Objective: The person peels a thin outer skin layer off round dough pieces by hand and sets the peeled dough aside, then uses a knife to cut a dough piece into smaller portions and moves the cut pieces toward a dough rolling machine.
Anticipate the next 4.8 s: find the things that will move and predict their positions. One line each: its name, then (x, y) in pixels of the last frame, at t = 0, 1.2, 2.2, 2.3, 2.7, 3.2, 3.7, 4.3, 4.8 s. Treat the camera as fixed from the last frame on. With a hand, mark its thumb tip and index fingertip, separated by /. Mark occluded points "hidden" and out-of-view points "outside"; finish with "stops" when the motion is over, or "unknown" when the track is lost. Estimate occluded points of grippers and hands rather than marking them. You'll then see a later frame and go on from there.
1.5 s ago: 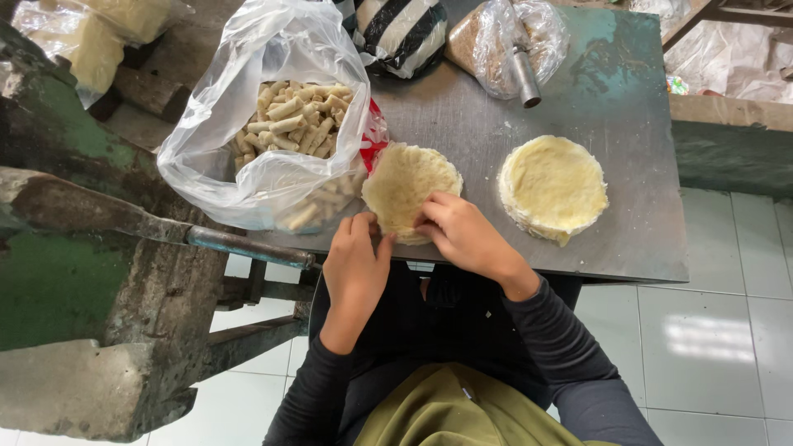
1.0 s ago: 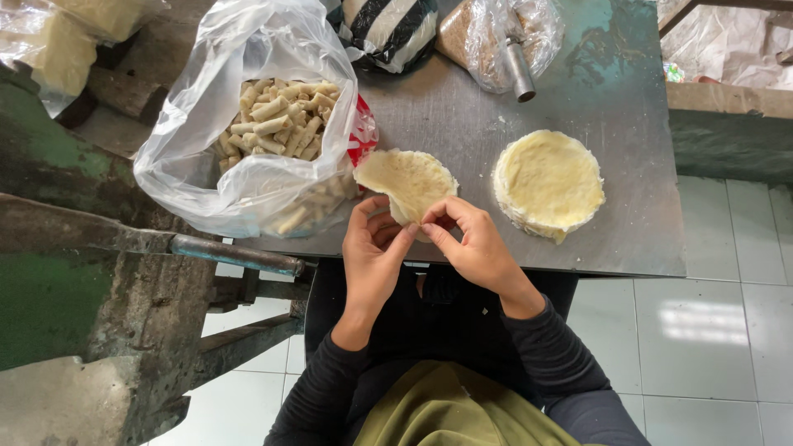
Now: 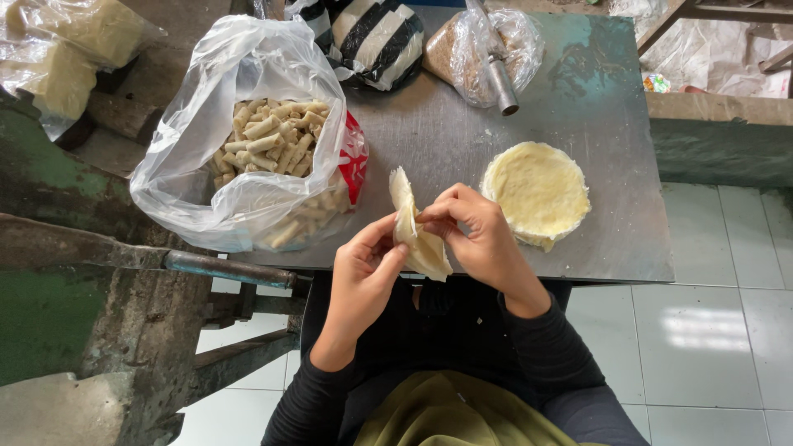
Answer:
layered bunch of round dough sheets: (416, 229) (395, 209) (388, 210) (388, 210) (388, 210) (390, 206) (404, 195) (423, 224) (428, 227)
thin round dough sheet: hidden (575, 129) (542, 189) (540, 190) stops
left hand: (406, 247)/(406, 215) (380, 205)/(377, 190) (504, 213)/(519, 214) (503, 218)/(514, 218) (493, 220)/(513, 215) (347, 244)/(334, 231) (388, 231)/(391, 224) (391, 238)/(399, 230) (407, 221)/(422, 214)
right hand: (432, 226)/(425, 217) (597, 113)/(585, 115) (569, 228)/(552, 222) (571, 231)/(551, 224) (581, 229)/(552, 215) (384, 251)/(389, 232) (392, 241)/(404, 227) (458, 204)/(430, 200) (458, 200)/(448, 200)

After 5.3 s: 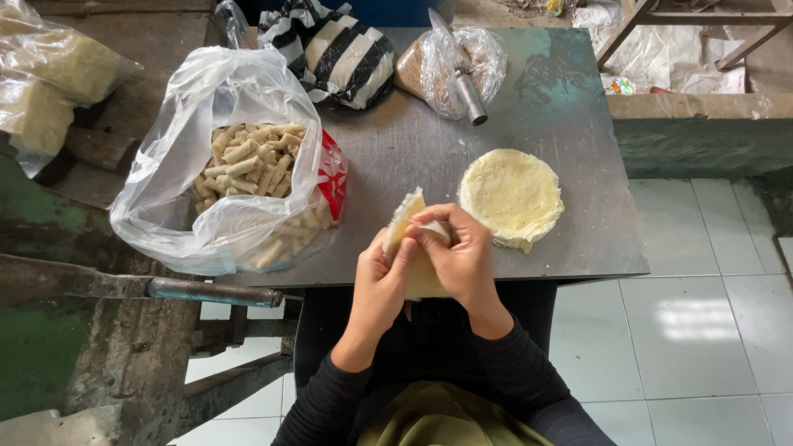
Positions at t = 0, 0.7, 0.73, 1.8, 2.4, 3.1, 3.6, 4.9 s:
layered bunch of round dough sheets: (413, 242) (427, 253) (425, 251) (382, 202) (382, 202) (382, 202) (402, 232) (407, 245)
thin round dough sheet: hidden (463, 223) (463, 223) (576, 167) (527, 192) (518, 204) stops
left hand: (412, 243)/(420, 231) (415, 242)/(418, 234) (409, 238)/(413, 230) (532, 150)/(529, 134) (483, 227)/(497, 224) (356, 247)/(341, 240) (424, 257)/(404, 238) (368, 232)/(380, 215)
right hand: (416, 229)/(420, 219) (445, 207)/(447, 207) (453, 202)/(454, 204) (588, 153)/(588, 150) (558, 226)/(542, 222) (417, 235)/(405, 226) (418, 237)/(417, 233) (480, 195)/(459, 197)

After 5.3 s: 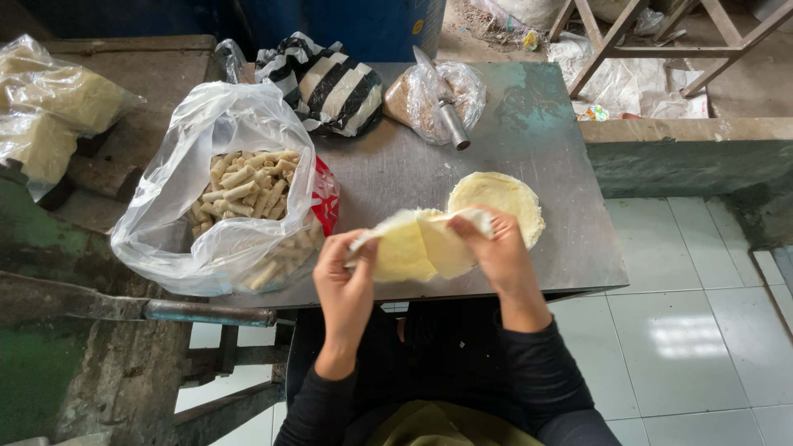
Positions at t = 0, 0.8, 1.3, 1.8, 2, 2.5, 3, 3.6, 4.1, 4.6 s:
layered bunch of round dough sheets: (399, 250) (374, 223) (374, 223) (374, 223) (374, 223) (374, 223) (374, 223) (370, 223) (380, 227) (417, 259)
thin round dough sheet: (452, 243) (548, 233) (530, 178) (530, 192) (544, 202) (503, 208) (501, 214) stops
left hand: (373, 240)/(372, 235) (491, 268)/(469, 188) (484, 204)/(494, 202) (493, 186)/(495, 183) (509, 163)/(513, 159) (465, 222)/(477, 224) (466, 249)/(480, 245) (362, 252)/(360, 239) (411, 244)/(393, 218) (409, 245)/(413, 240)
right hand: (454, 219)/(449, 220) (547, 220)/(545, 220) (542, 215)/(540, 208) (562, 201)/(557, 196) (590, 165)/(589, 162) (531, 227)/(525, 226) (539, 242)/(526, 240) (402, 203)/(401, 186) (412, 221)/(405, 212) (425, 243)/(423, 228)

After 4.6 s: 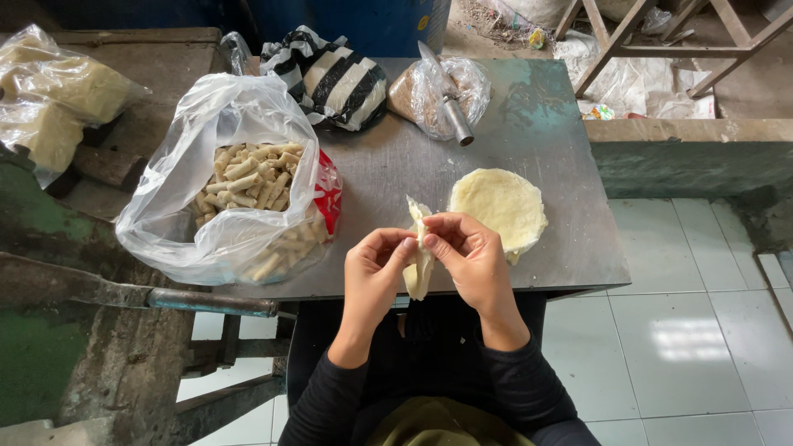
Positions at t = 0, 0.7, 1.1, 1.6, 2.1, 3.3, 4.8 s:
layered bunch of round dough sheets: (419, 251) (421, 251) (421, 252) (422, 255) (430, 264) (370, 225) (374, 218)
thin round dough sheet: hidden hidden hidden hidden hidden (439, 214) (524, 183)
left hand: (411, 239)/(415, 234) (378, 229)/(389, 229) (399, 235)/(408, 233) (400, 237)/(406, 235) (419, 238)/(416, 230) (364, 214)/(364, 212) (502, 166)/(501, 155)
right hand: (427, 237)/(425, 222) (440, 240)/(435, 212) (441, 246)/(442, 215) (438, 240)/(435, 233) (435, 238)/(436, 224) (471, 207)/(467, 208) (557, 164)/(558, 158)

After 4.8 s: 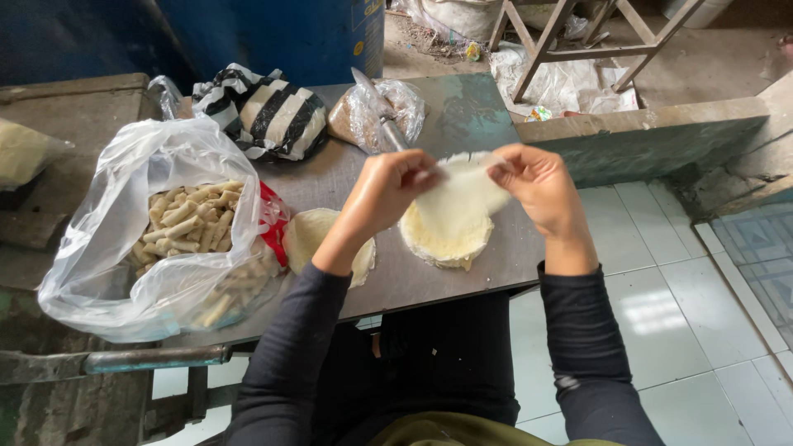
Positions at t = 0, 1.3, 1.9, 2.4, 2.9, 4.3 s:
layered bunch of round dough sheets: (322, 244) (325, 236) (358, 254) (393, 269) (402, 287) (405, 277)
thin round dough sheet: (460, 192) (443, 216) stops
left hand: (439, 178)/(437, 167) (364, 252)/(357, 252) (368, 258)/(371, 250) (409, 280)/(391, 250) (397, 269)/(396, 261) (389, 266)/(389, 255)
right hand: (489, 170)/(490, 164) (426, 259)/(420, 251) (377, 276)/(383, 250) (421, 241)/(417, 237) (411, 268)/(410, 251) (418, 258)/(416, 258)

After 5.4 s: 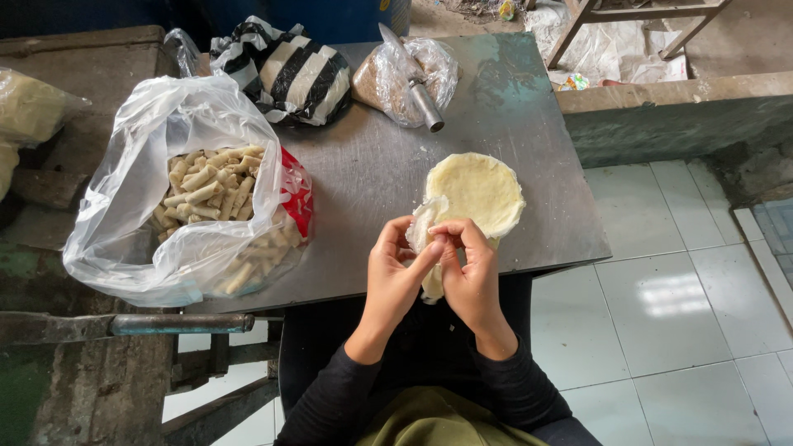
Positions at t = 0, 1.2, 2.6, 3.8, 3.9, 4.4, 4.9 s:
layered bunch of round dough sheets: (428, 242) (424, 242) (435, 250) (441, 266) (439, 270) (431, 237) (429, 244)
left hand: (426, 239)/(426, 230) (408, 240)/(412, 222) (433, 236)/(419, 230) (430, 251)/(429, 233) (428, 248)/(428, 235) (402, 228)/(406, 222) (432, 268)/(398, 222)
right hand: (441, 236)/(438, 232) (452, 226)/(449, 219) (435, 239)/(446, 221) (441, 248)/(445, 237) (443, 245)/(445, 236) (485, 210)/(472, 212) (444, 256)/(446, 205)

